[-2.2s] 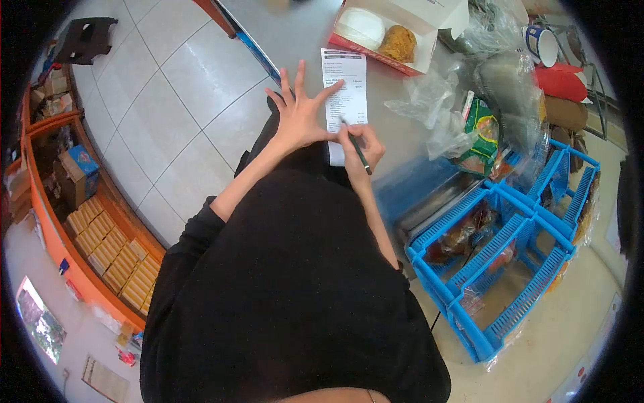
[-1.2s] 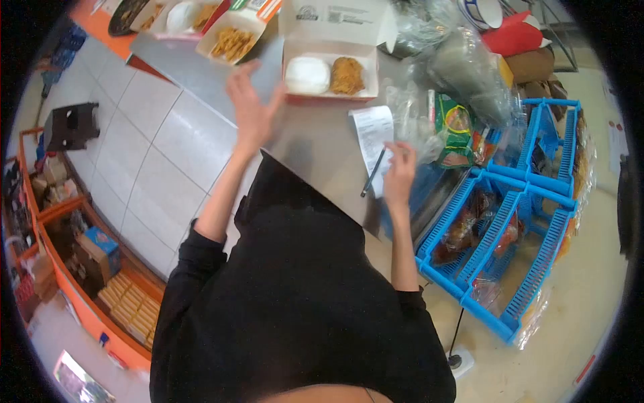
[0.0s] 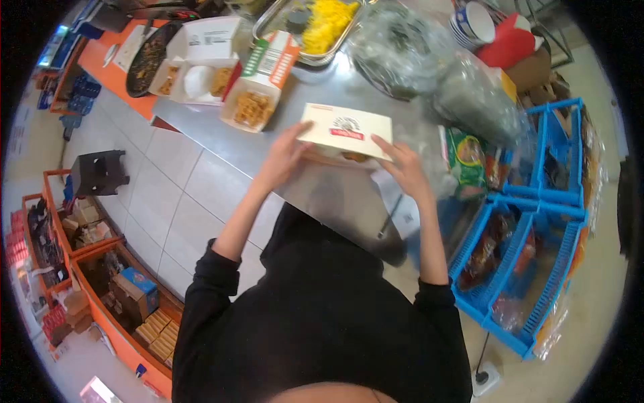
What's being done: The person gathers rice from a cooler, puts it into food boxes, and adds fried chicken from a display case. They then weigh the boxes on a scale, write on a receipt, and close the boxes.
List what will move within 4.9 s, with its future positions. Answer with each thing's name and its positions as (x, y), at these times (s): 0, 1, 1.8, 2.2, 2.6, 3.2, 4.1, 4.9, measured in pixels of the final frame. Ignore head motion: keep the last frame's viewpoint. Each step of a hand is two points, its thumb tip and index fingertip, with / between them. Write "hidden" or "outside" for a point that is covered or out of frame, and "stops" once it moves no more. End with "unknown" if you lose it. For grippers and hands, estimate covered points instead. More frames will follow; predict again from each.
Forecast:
small orange and white snack box: (256, 99) (256, 99) (256, 99) (263, 102) (245, 130) (245, 155) (230, 162) (256, 148)
left hand: (312, 148)/(308, 124) (303, 116)/(316, 87) (298, 122)/(314, 108) (186, 121)/(189, 128) (171, 97)/(177, 81) (195, 152)/(207, 135) (218, 139)/(227, 132) (227, 118)/(229, 91)
right hand: (380, 164)/(378, 136) (357, 159)/(364, 139) (344, 160)/(358, 146) (253, 50)/(270, 31) (207, 114)/(208, 93) (202, 176)/(220, 180) (243, 152)/(248, 159) (285, 140)/(283, 144)

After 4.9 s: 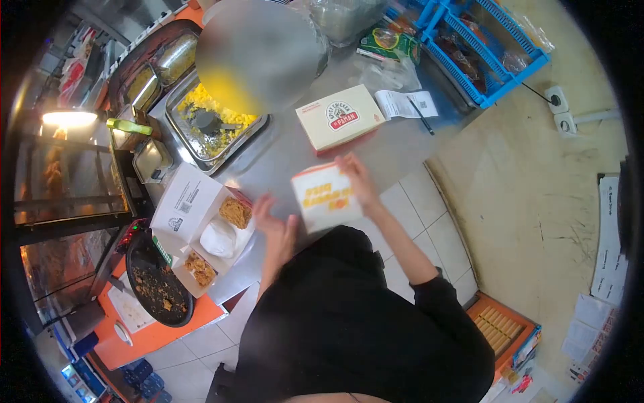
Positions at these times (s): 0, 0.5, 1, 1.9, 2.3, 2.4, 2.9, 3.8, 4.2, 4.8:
small orange and white snack box: (328, 196) (340, 172) stops
large cream meal box with red logo: (214, 222) (215, 219) (237, 182) (243, 185) (248, 182) (249, 180) (251, 181) (238, 169) stops
small orange and white snack box: (195, 268) (195, 268) (195, 268) (195, 268) (195, 268) (195, 268) (195, 268) (209, 260) (239, 258) (263, 256)
left hand: (287, 212)/(261, 200) (165, 228)/(157, 225) (211, 212)/(209, 211) (239, 224)/(228, 205) (210, 205)/(208, 202) (212, 199)/(213, 197) (213, 203)/(212, 195) (232, 258)/(221, 247) (252, 294)/(240, 291) (242, 268)/(241, 261)
right hand: (341, 162)/(340, 167) (209, 162)/(213, 137) (268, 163)/(258, 151) (277, 193)/(262, 173) (248, 217)/(224, 215) (245, 217)/(223, 217) (248, 214)/(227, 217) (239, 218)/(210, 211) (266, 267)/(256, 253) (254, 241)/(259, 232)

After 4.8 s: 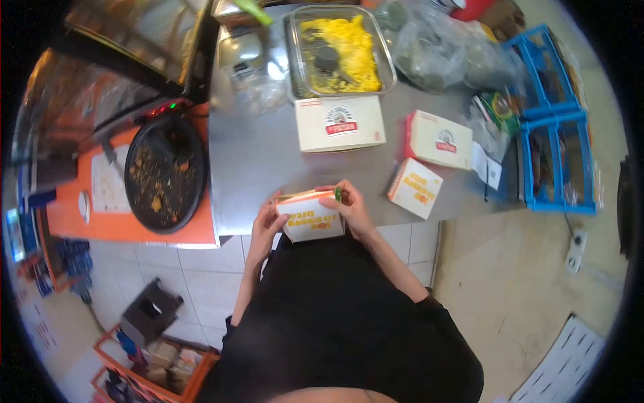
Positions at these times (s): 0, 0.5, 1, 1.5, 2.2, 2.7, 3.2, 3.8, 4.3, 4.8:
white paper receipt: (487, 167) (487, 167) (487, 167) (487, 167) (484, 168) (539, 128) (540, 148) (548, 161) (537, 168) (420, 116)
large cream meal box with red logo: (439, 140) (439, 140) (439, 140) (439, 140) (439, 140) (439, 140) hidden hidden hidden (424, 126)
small orange and white snack box: (416, 187) (416, 187) (440, 174) (475, 164) (488, 165) (500, 166) (500, 166) hidden hidden (428, 159)
small orange and white snack box: (311, 216) (376, 233) (404, 196) (431, 197) (463, 140) (454, 137) (454, 137) (454, 137) (454, 137) (455, 143)
left hand: (287, 216)/(287, 208) (369, 218)/(363, 210) (424, 176)/(404, 165) (464, 176)/(446, 168) (500, 141)/(495, 130) (530, 162)/(518, 127) (528, 166)/(523, 158) (539, 182)/(530, 143) (521, 188)/(527, 166) (445, 136)/(415, 120)
right hand: (325, 199)/(332, 194) (414, 220)/(403, 219) (449, 183)/(446, 181) (481, 184)/(468, 168) (480, 154)/(480, 139) (546, 124)/(542, 115) (545, 127)/(540, 117) (548, 143)/(545, 124) (541, 150)/(537, 123) (477, 140)/(462, 133)

